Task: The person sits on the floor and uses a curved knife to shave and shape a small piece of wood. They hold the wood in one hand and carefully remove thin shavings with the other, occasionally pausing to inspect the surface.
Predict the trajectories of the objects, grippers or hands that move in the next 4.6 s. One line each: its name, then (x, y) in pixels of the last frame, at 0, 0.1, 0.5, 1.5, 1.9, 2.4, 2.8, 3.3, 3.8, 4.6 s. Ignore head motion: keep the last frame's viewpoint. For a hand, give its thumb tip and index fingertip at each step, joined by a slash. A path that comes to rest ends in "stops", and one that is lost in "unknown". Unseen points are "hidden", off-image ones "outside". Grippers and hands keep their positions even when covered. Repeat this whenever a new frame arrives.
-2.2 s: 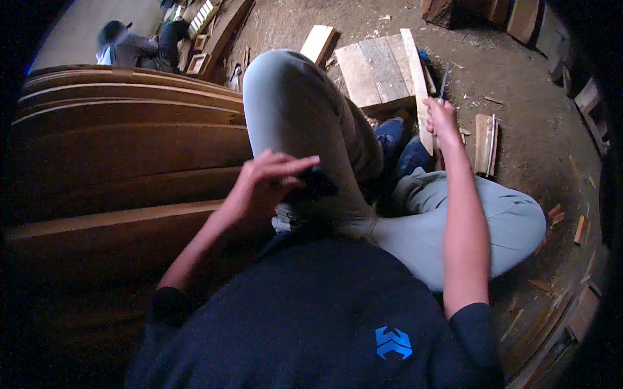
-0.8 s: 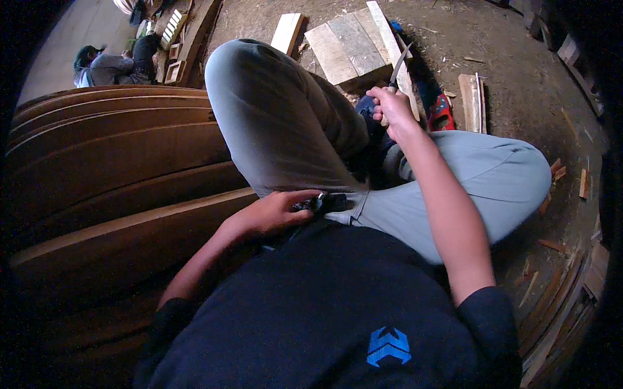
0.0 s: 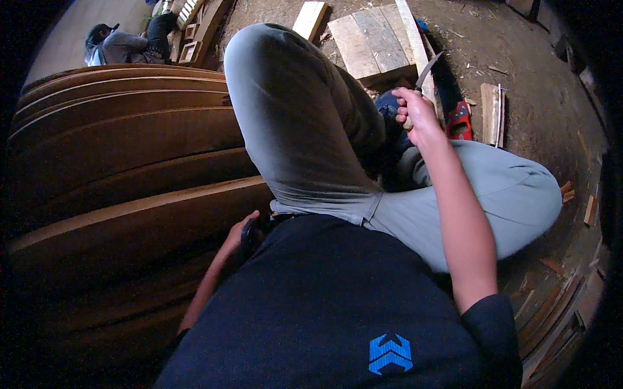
curved knife with a pale handle: (419, 86) (419, 84) (420, 82) (445, 91) (454, 89) (448, 90) (429, 83) (442, 84) (437, 84) (435, 84)
long tapered wooden stick: (420, 53) (420, 53) (420, 53) (424, 52) (421, 55) (413, 57) (400, 53) (388, 53) (380, 51) (378, 51)
small black phone-like device: (249, 236) (248, 240) (255, 230) (293, 172) hidden hidden hidden hidden hidden hidden
left hand: (256, 209)/(261, 220) (257, 216)/(261, 229) (281, 170)/(264, 175) outside/(249, 5) (376, 26)/(370, 34) (407, 60)/(397, 75) (402, 70)/(404, 80) (382, 63)/(393, 80) (380, 62)/(388, 72) (377, 61)/(384, 67)
right hand: (395, 89)/(401, 94) (394, 89)/(401, 93) (396, 87)/(403, 92) (422, 90)/(427, 97) (428, 87)/(446, 95) (416, 95)/(434, 99) (397, 93)/(416, 92) (421, 86)/(430, 92) (421, 91)/(428, 94) (421, 93)/(427, 99)

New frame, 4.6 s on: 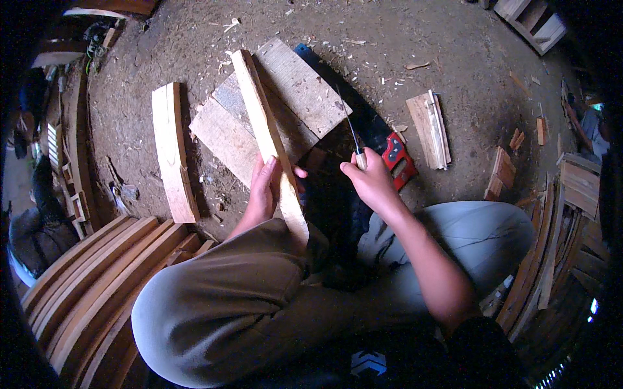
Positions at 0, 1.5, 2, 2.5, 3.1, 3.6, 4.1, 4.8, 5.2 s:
curved knife with a pale handle: (356, 142) (365, 117) (351, 122) (372, 141) (357, 125) (351, 126) (351, 110) (355, 125) (354, 126)
long tapered wooden stick: (272, 148) (348, 201) (333, 209) (337, 210) (338, 213) (335, 214) stops
left hand: (275, 159)/(285, 154) (340, 166)/(359, 172) (348, 179)/(351, 171) (345, 173)/(350, 176) (342, 169)/(348, 175) (339, 169)/(342, 175) (337, 168)/(341, 174) (334, 170)/(341, 176) (333, 171)/(340, 175)
right hand: (345, 165)/(354, 166) (347, 134)/(354, 144) (343, 140)/(358, 157) (388, 148)/(405, 159) (368, 134)/(388, 145) (361, 135)/(380, 146) (362, 121)/(377, 136) (369, 136)/(384, 147) (364, 136)/(379, 148)

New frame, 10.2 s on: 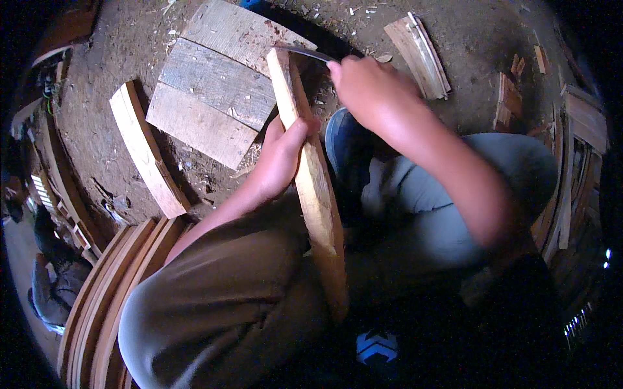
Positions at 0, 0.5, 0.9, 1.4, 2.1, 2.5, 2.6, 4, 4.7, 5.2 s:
curved knife with a pale handle: (321, 56) (329, 63) (324, 51) (338, 44) (319, 50) (335, 57) (327, 63) (312, 62) (328, 74) (313, 67)
long tapered wooden stick: (313, 179) (316, 177) (312, 174) (278, 148) (299, 158) (325, 167) (317, 167) (316, 176) stops
left hand: (307, 119)/(316, 124) (302, 121)/(314, 126) (303, 118)/(311, 123) (269, 128)/(281, 120) (289, 97)/(300, 117) (314, 104)/(320, 119) (317, 107)/(320, 119) (315, 117)/(319, 119) (318, 119)/(320, 121) (312, 114)/(315, 117)
right hand: (332, 63)/(352, 77) (346, 77)/(367, 90) (335, 60)/(351, 76) (351, 60)/(373, 67) (331, 58)/(355, 74) (347, 66)/(376, 86) (348, 68)/(376, 88) (328, 71)/(355, 87) (347, 76)/(376, 99) (330, 76)/(356, 93)

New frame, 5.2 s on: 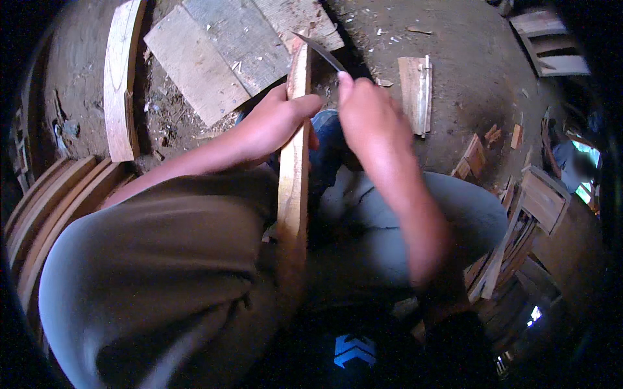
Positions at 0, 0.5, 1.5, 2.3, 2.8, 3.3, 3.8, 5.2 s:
curved knife with a pale handle: (334, 61) (351, 73) (331, 51) (336, 76) (326, 61) (336, 49) (339, 72) (337, 77)
long tapered wooden stick: (294, 163) (295, 156) (288, 165) (289, 164) (283, 169) (286, 159) (292, 160) (296, 160)
right hand: (348, 75)/(358, 100) (366, 84)/(371, 112) (345, 61)/(346, 84) (354, 85)/(359, 115) (337, 73)/(344, 97) (345, 59)/(346, 82) (358, 83)/(363, 112) (357, 85)/(363, 114)

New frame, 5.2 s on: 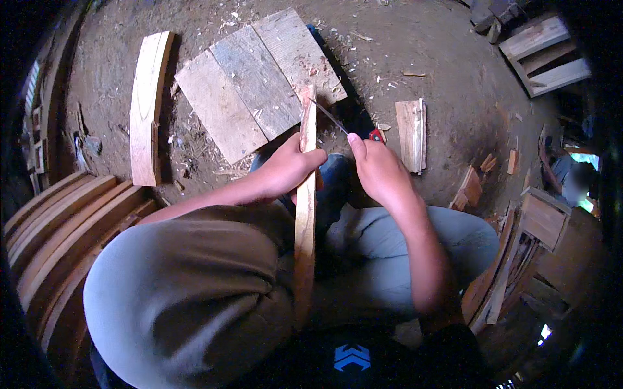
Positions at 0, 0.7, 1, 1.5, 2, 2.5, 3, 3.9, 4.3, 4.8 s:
curved knife with a pale handle: (341, 125) (335, 109) (341, 120) (343, 121) (335, 112) (340, 121) (327, 100) (332, 92) (332, 90) (330, 85)
left hand: (323, 153)/(317, 151) (325, 151)/(319, 149) (324, 153)/(317, 153) (326, 152)/(321, 148) (324, 152)/(320, 151) (319, 153)/(316, 154) (311, 140)/(310, 144) (311, 130)/(310, 135) (314, 134)/(311, 140) (309, 130)/(307, 138)
right hand: (357, 133)/(363, 157) (349, 122)/(358, 143) (357, 129)/(364, 152) (359, 131)/(371, 156) (343, 126)/(350, 144) (351, 132)/(357, 152) (333, 112)/(345, 129) (343, 99)/(356, 118) (338, 99)/(354, 115) (345, 90)/(362, 105)

